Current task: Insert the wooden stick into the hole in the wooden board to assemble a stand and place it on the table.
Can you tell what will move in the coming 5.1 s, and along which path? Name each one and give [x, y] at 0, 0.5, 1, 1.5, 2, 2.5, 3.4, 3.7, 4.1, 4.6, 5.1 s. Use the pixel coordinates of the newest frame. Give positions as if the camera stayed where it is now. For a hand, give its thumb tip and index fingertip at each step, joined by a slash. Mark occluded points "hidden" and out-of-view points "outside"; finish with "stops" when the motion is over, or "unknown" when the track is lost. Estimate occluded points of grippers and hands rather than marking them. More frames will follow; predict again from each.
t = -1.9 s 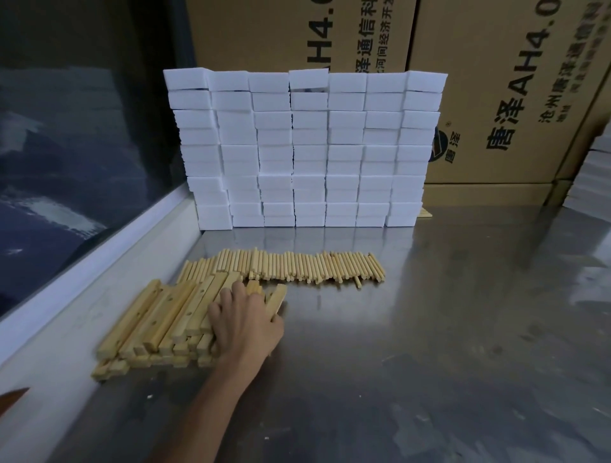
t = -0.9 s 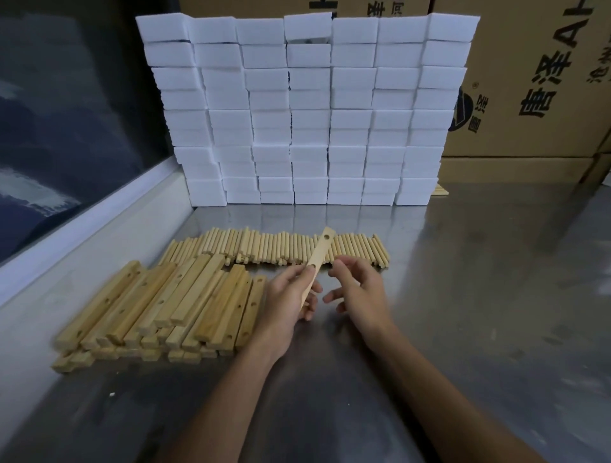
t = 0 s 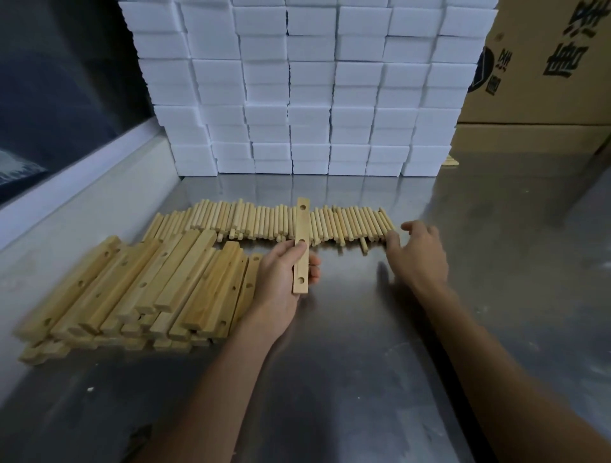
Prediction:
wooden board with three holes: [302, 246] [303, 246] [303, 247] [309, 240] [313, 250] [317, 250] [327, 252] [307, 242] [297, 243] [299, 247] [296, 243]
round wooden stick: hidden [387, 226] [387, 208] [348, 243] [348, 247] [347, 248] [357, 250] [348, 230] [312, 200] [309, 192] [311, 191]
left hand: [306, 247]/[312, 245] [305, 246]/[313, 245] [306, 250]/[313, 244] [316, 236]/[318, 220] [323, 244]/[321, 227] [325, 249]/[318, 230] [329, 260]/[323, 228] [311, 248]/[302, 261] [297, 251]/[304, 240] [302, 252]/[311, 238] [303, 248]/[304, 231]
right hand: [394, 231]/[405, 225] [392, 231]/[396, 231] [389, 219]/[387, 209] [343, 240]/[346, 244] [342, 246]/[347, 247] [348, 245]/[342, 264] [360, 237]/[349, 262] [378, 220]/[353, 253] [389, 245]/[388, 263] [395, 231]/[403, 238] [400, 223]/[401, 219]

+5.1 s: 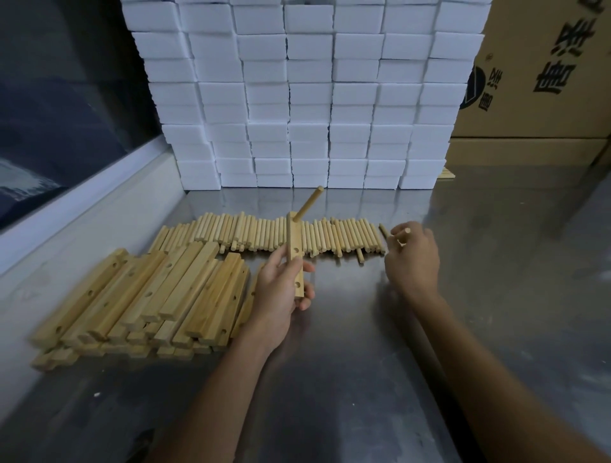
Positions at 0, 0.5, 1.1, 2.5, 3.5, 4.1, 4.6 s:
wooden board with three holes: [295, 254] [293, 255] [298, 253] [314, 251] [321, 258] [317, 259] [293, 261]
round wooden stick: [308, 204] [307, 205] [309, 204] [347, 220] [369, 248] [359, 240] [321, 215]
round wooden stick: [403, 237] [364, 259] [369, 259] [348, 264] [336, 269] [333, 269] [317, 250]
left hand: [301, 259]/[303, 243] [299, 258]/[298, 242] [299, 256]/[308, 254] [314, 261]/[326, 250] [320, 269]/[327, 249] [315, 253]/[326, 268] [283, 246]/[304, 259]
right hand: [394, 235]/[396, 231] [356, 260]/[363, 261] [357, 248]/[362, 270] [332, 257]/[347, 280] [335, 263]/[336, 283] [324, 265]/[339, 284] [331, 265]/[332, 257]

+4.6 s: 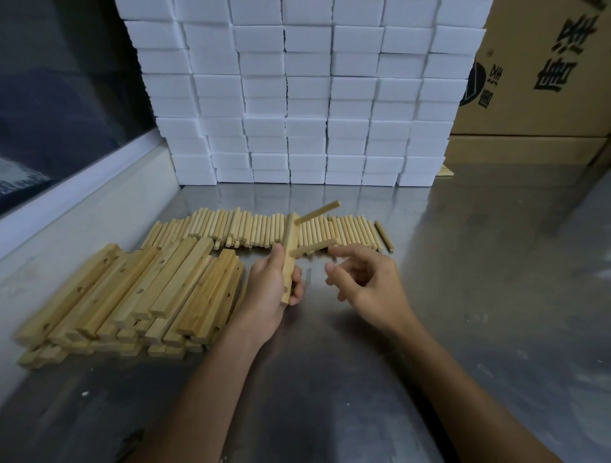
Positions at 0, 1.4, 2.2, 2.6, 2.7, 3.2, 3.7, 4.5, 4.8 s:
round wooden stick: [317, 212] [286, 200] [285, 201] [285, 202] [289, 201] [287, 203] [293, 203] stops
round wooden stick: [313, 247] [294, 230] [294, 231] [294, 232] [297, 232] [296, 233] [301, 236] stops
round wooden stick: [384, 236] [394, 231] [356, 251] [349, 255] [334, 262] [305, 286] [299, 279] hidden hidden
right hand: [327, 263]/[328, 255] [380, 245]/[380, 242] [347, 240]/[353, 274] [341, 250]/[339, 244] [330, 262]/[323, 250] [306, 281]/[299, 276] [296, 273]/[294, 281] [307, 275]/[307, 281] [292, 273]/[297, 270]

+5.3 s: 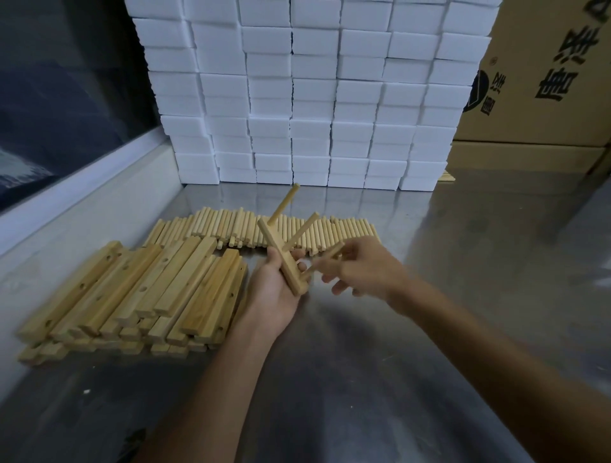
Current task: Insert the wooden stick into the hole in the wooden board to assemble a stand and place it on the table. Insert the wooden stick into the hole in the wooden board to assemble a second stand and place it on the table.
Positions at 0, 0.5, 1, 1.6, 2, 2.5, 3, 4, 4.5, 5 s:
wooden board with three holes: [283, 256] [297, 244] [296, 196] [278, 188] [277, 189] [283, 188] stops
round wooden stick: [284, 204] [288, 195] [274, 171] [257, 167] [257, 167] [262, 167] stops
round wooden stick: [301, 232] [314, 218] [297, 174] [279, 169] stops
round wooden stick: [324, 258] [345, 238] [323, 175] [302, 169] stops
wooden board with three holes: hidden hidden hidden hidden hidden hidden hidden [243, 298] [270, 284] [296, 263]
left hand: [271, 247]/[300, 252] [283, 240]/[302, 242] [261, 234]/[286, 237] [263, 233]/[288, 237] [266, 233]/[291, 236] [275, 232]/[295, 239] [296, 250]/[307, 251] [278, 273]/[285, 253] [285, 266]/[276, 251] [293, 245]/[290, 239]
right hand: [307, 258]/[318, 266] [324, 263]/[324, 264] [323, 197]/[321, 199] [305, 190]/[305, 188] [304, 192]/[305, 190] [322, 192]/[317, 196] [350, 247]/[346, 250] [365, 244]/[359, 248] [365, 245]/[358, 248] [348, 247]/[344, 249]

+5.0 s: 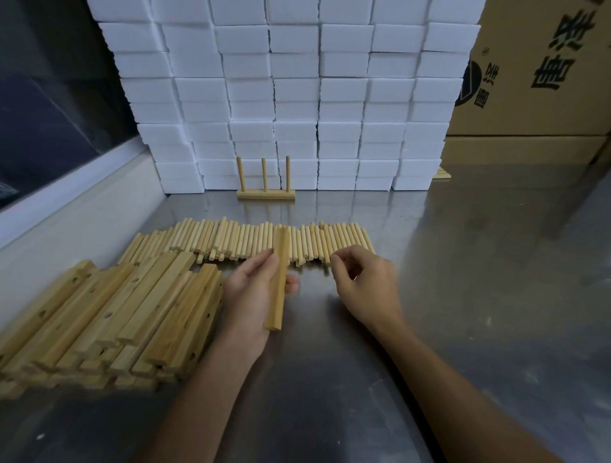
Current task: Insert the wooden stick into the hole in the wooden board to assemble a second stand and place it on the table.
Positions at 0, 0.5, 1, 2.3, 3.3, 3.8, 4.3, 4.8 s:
wooden board with three holes: [278, 278] [278, 275] [278, 275] [282, 275] [288, 281] [293, 281] [297, 280] [290, 284]
round wooden stick: hidden hidden hidden [389, 236] [325, 257] [331, 258] [331, 264] [336, 255]
left hand: [275, 257]/[273, 250] [275, 259]/[287, 254] [275, 257]/[284, 244] [285, 259]/[289, 248] [301, 268]/[304, 245] [315, 278]/[308, 244] [307, 282]/[310, 248] [299, 274]/[305, 246]
right hand: [335, 256]/[331, 258] [340, 255]/[335, 257] [370, 250]/[366, 244] [391, 240]/[386, 233] [318, 253]/[317, 244] [327, 255]/[325, 250] [328, 257]/[319, 261] [322, 253]/[317, 249]

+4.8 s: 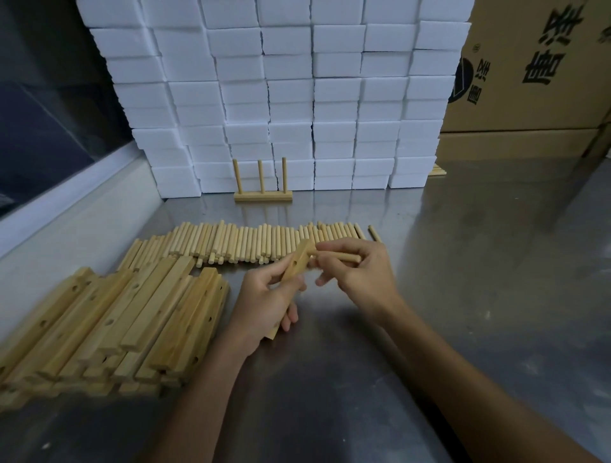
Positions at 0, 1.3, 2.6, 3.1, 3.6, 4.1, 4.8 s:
round wooden stick: [335, 255] [286, 224] [287, 224] [287, 223] [291, 225] [295, 224] [298, 225]
round wooden stick: [376, 237] [379, 242] [336, 246] [331, 252] [311, 274] hidden hidden
left hand: [299, 275]/[304, 247] [284, 262]/[300, 262] [284, 259]/[302, 264] [284, 260]/[302, 263] [283, 259]/[301, 261] [285, 264]/[296, 260] [287, 272]/[288, 270]
right hand: [321, 253]/[317, 250] [375, 249]/[379, 253] [330, 248]/[329, 265] [333, 259]/[330, 246] [295, 271]/[293, 267] [285, 264]/[284, 268] [278, 288]/[282, 274]

